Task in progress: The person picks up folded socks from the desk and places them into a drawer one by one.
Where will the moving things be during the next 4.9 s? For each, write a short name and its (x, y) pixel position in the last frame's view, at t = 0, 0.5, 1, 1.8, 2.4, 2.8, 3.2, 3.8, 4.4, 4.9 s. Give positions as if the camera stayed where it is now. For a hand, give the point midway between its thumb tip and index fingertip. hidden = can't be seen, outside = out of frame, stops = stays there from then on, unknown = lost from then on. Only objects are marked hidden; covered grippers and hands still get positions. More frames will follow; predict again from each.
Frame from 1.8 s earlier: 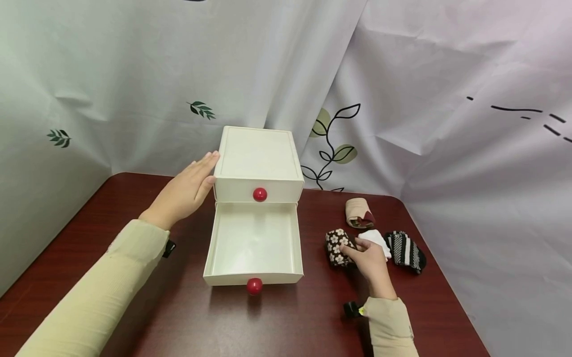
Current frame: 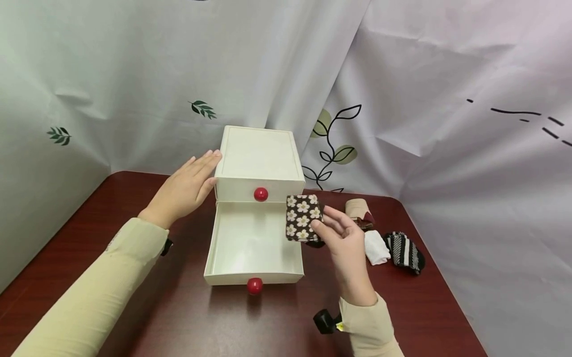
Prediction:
dark floral folded socks: (303, 218) (264, 225) (244, 237) (230, 247) stops
right hand: (315, 216) (273, 220) (249, 231) (236, 242) (243, 236) (272, 223) (305, 218) (344, 207) (367, 204) (364, 219)

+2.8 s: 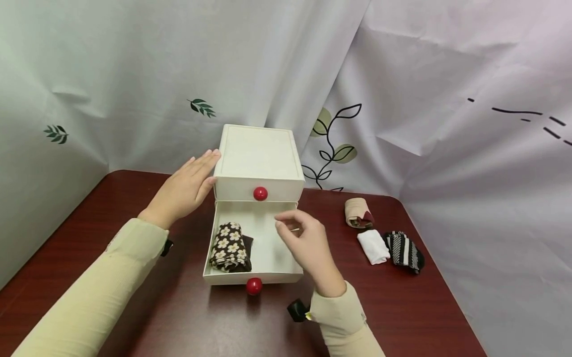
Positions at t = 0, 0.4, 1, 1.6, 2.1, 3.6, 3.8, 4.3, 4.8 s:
beige and maroon folded socks: (357, 212) (357, 212) (357, 212) (357, 213) (357, 213) (344, 213) (341, 212) (337, 212) (330, 212)
right hand: (271, 223) (305, 218) (344, 206) (367, 203) (363, 218) (350, 217) (343, 216) (342, 212) (335, 212)

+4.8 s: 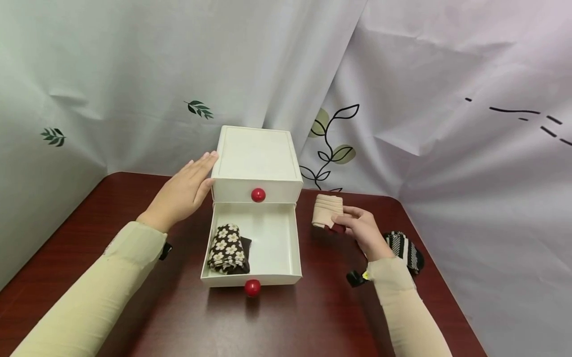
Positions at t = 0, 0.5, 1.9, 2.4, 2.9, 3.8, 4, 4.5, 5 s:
beige and maroon folded socks: (328, 212) (321, 214) (269, 238) (265, 243) (270, 244) stops
right hand: (333, 212) (328, 214) (275, 242) (271, 249) (278, 242) (273, 253) (268, 267) (246, 306) (243, 314)

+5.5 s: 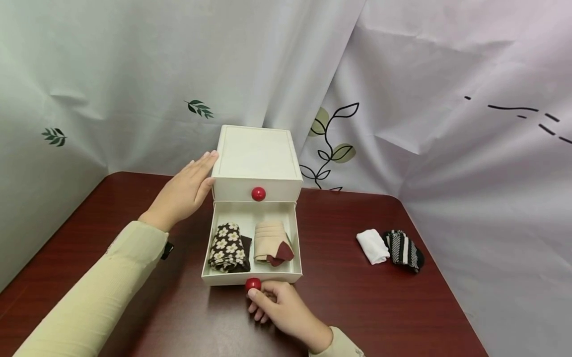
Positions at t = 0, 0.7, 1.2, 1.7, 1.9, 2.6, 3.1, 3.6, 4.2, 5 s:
white drawer with red knob: (254, 245) (255, 239) (255, 232) (254, 228) (255, 226) (256, 218) (256, 213) stops
right hand: (242, 303) (246, 281) (246, 262) (244, 253) (245, 249) (247, 234) (247, 227) (246, 224) (251, 229) (248, 240)

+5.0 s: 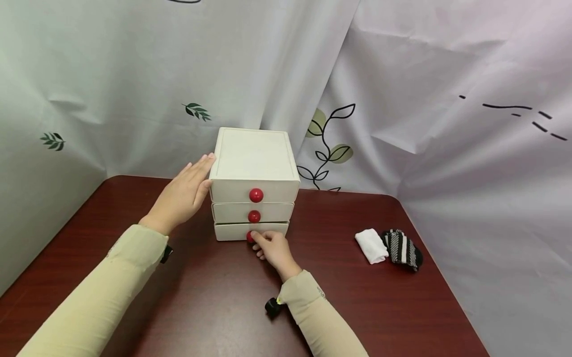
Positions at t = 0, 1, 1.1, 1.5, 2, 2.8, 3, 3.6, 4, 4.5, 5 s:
white drawer with red knob: (251, 232) (251, 238) (251, 241) (253, 252) (252, 262) stops
right hand: (246, 241) (245, 251) (246, 257) (248, 281) (246, 305) (283, 298) (304, 273) (369, 236) (372, 237) (368, 242) (362, 250)

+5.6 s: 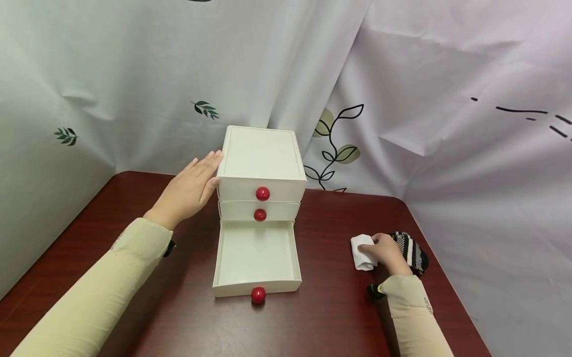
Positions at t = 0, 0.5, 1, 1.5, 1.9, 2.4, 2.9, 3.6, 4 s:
white folded socks: (363, 252) (360, 252) (354, 246) (340, 238) (329, 236) (310, 237) (283, 240) (256, 245) (248, 252)
right hand: (364, 250) (360, 248) (354, 240) (340, 232) (328, 231) (310, 230) (281, 233) (256, 239) (245, 247)

